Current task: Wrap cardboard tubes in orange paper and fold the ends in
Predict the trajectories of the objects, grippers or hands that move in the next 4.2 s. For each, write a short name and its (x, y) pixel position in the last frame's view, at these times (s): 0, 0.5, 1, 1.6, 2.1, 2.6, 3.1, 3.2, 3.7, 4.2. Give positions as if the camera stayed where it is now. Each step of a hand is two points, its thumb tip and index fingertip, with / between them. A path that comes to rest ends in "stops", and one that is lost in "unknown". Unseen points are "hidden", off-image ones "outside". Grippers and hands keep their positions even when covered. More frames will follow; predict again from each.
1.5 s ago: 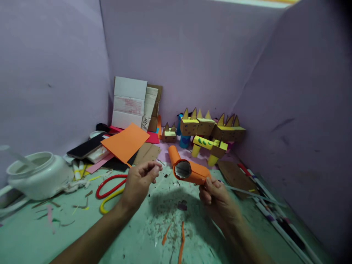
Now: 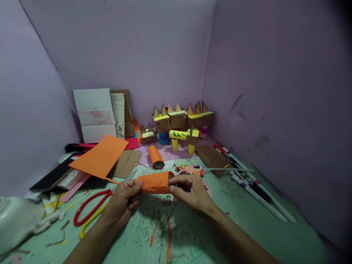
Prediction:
orange paper-wrapped cardboard tube: (155, 183) (151, 184) (151, 184) (151, 193) (162, 199) (153, 203) (146, 193) (146, 193) (146, 187) (147, 189)
floral-patterned hot glue gun: (192, 172) (192, 172) (192, 172) (192, 172) (192, 172) (192, 172) (192, 174) (191, 174) (191, 188) (188, 194)
left hand: (146, 180)/(140, 190) (143, 181)/(137, 189) (144, 183)/(137, 188) (145, 189)/(145, 185) (157, 201)/(156, 174) (159, 201)/(158, 184) (149, 191)/(146, 177) (148, 190)/(145, 177) (143, 189)/(140, 175) (142, 191)/(138, 174)
right hand: (169, 188)/(163, 190) (171, 189)/(160, 189) (171, 195)/(160, 188) (160, 210)/(158, 171) (161, 205)/(153, 186) (178, 189)/(178, 168) (194, 183)/(200, 188) (193, 183)/(198, 187) (192, 207)/(185, 201) (187, 215)/(183, 217)

